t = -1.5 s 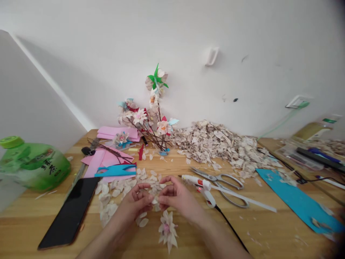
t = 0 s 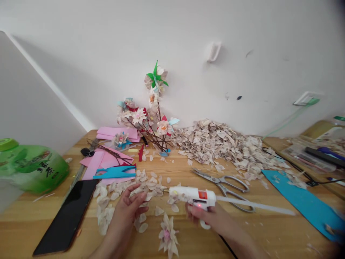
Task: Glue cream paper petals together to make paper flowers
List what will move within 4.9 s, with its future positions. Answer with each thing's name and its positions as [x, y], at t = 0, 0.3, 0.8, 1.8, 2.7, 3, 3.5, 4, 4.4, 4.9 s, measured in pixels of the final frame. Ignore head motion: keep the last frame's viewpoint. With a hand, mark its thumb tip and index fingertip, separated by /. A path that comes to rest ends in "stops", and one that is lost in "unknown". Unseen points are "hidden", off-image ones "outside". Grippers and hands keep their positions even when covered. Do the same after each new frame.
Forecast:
white hot glue gun: [197, 196] [188, 203] [189, 204] [190, 204] [191, 204] [193, 201] [204, 184] stops
cream paper flower with pink center: [168, 235] [168, 235] [168, 235] [168, 235] [168, 235] [168, 235] [168, 235] [168, 235] [170, 237] [180, 215]
right hand: [189, 206]/[189, 213] [180, 215]/[177, 217] [180, 215]/[178, 220] [179, 214]/[174, 211] [180, 216]/[173, 207] [182, 210]/[175, 205] [197, 188]/[196, 183] [217, 218]/[213, 213] [175, 230]/[175, 233] [177, 211]/[183, 218]

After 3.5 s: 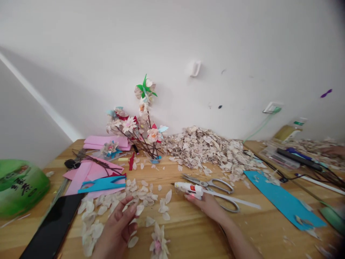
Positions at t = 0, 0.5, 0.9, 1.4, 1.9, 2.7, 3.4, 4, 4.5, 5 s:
cream paper flower with pink center: [158, 245] [158, 245] [161, 249] [170, 224] [170, 227] [166, 233] [166, 228] [164, 233] [169, 215] [163, 221]
cream paper petal: [140, 209] [140, 208] [139, 208] [142, 212] [150, 225] [155, 232] [153, 226] [152, 229] hidden hidden
left hand: [140, 207]/[133, 197] [137, 205]/[132, 198] [136, 204]/[130, 198] [140, 206]/[133, 199] [149, 217]/[142, 208] [152, 222]/[146, 213] [148, 213]/[149, 206] [150, 219]/[149, 208] [149, 221]/[146, 203] [159, 224]/[142, 200]
right hand: [187, 194]/[186, 189] [206, 222]/[202, 218] [166, 240]/[166, 243] [167, 220]/[174, 227] [167, 220]/[166, 227] [163, 222]/[162, 233] [166, 219]/[164, 228] [169, 223]/[159, 227] [164, 217]/[164, 222] [158, 239]/[157, 234]

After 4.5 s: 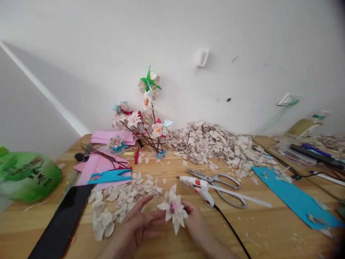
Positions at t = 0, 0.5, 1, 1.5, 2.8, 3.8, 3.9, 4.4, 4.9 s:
cream paper flower with pink center: [174, 207] [167, 213] [166, 216] [168, 223] [171, 218] [171, 218] [170, 223] [166, 225] [166, 230]
left hand: [155, 212]/[151, 195] [164, 215]/[147, 192] [165, 218]/[147, 191] [167, 226]/[149, 192] [164, 231]/[150, 192] [139, 198]/[133, 185] [129, 188]/[123, 181] [120, 181]/[115, 178] [122, 183]/[116, 181]
right hand: [169, 209]/[168, 213] [163, 229]/[162, 224] [162, 236]/[162, 228] [164, 243]/[164, 235] [168, 217]/[174, 224] [173, 216]/[177, 223] [174, 219]/[175, 228] [178, 224]/[170, 231] [177, 224]/[169, 229]

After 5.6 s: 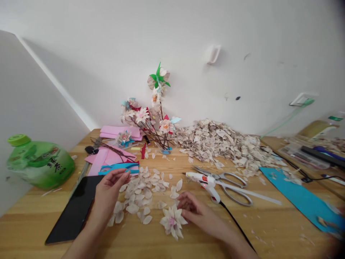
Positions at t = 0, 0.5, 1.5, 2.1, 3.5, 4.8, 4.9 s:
left hand: [128, 173]/[125, 171] [121, 170]/[120, 168] [146, 193]/[151, 185] [138, 184]/[144, 179] [138, 183]/[141, 179] [147, 188]/[142, 177] [147, 187]/[141, 177]
right hand: [181, 211]/[178, 202] [187, 199]/[180, 202] [162, 186]/[153, 174] [163, 185]/[153, 174] [165, 179]/[159, 168] [153, 187]/[157, 176] [154, 188]/[157, 177]

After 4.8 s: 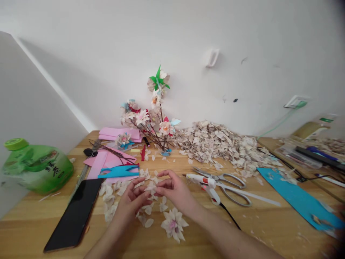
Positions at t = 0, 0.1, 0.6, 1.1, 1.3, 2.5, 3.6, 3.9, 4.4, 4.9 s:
cream paper petal: [151, 187] [152, 189] [152, 189] [128, 176] [126, 176] [110, 174] [106, 174] [115, 178] [109, 177] [107, 175]
pink paper strip: hidden hidden hidden hidden hidden hidden [121, 180] [126, 179] [119, 182] [129, 179]
left hand: [149, 191]/[144, 179] [149, 190]/[142, 179] [152, 192]/[145, 179] [127, 176]/[120, 169] [125, 176]/[119, 169] [109, 172]/[104, 169] [106, 172]/[101, 170] [116, 176]/[113, 171] [112, 175]/[106, 171] [110, 174]/[104, 169]
right hand: [155, 190]/[158, 178] [156, 191]/[158, 180] [156, 193]/[160, 182] [169, 185]/[166, 185] [166, 197]/[160, 194] [152, 197]/[142, 199] [145, 199]/[133, 202] [150, 187]/[141, 187] [129, 196]/[118, 194] [144, 179]/[136, 177]

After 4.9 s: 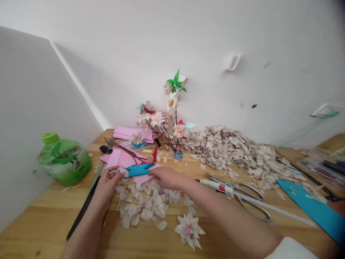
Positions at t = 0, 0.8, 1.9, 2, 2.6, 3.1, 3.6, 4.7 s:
cream paper petal: hidden hidden [165, 163] [165, 163] [166, 161] [164, 188] [174, 198] [178, 190]
narrow blue paper with cutouts: [138, 170] [136, 161] stops
pink paper strip: [143, 178] [139, 169] stops
left hand: [127, 171]/[120, 166] [127, 169]/[122, 165] [137, 175]/[133, 170] [139, 178]/[136, 170] [148, 183]/[148, 170] [165, 191]/[161, 177] [175, 200]/[170, 177] [178, 187]/[167, 180]
right hand: [157, 179]/[149, 176] [146, 169]/[143, 161] [164, 165]/[165, 162] [164, 165]/[165, 162] [164, 177]/[165, 167] [173, 194]/[168, 177] [179, 192]/[178, 182] [197, 192]/[198, 188]

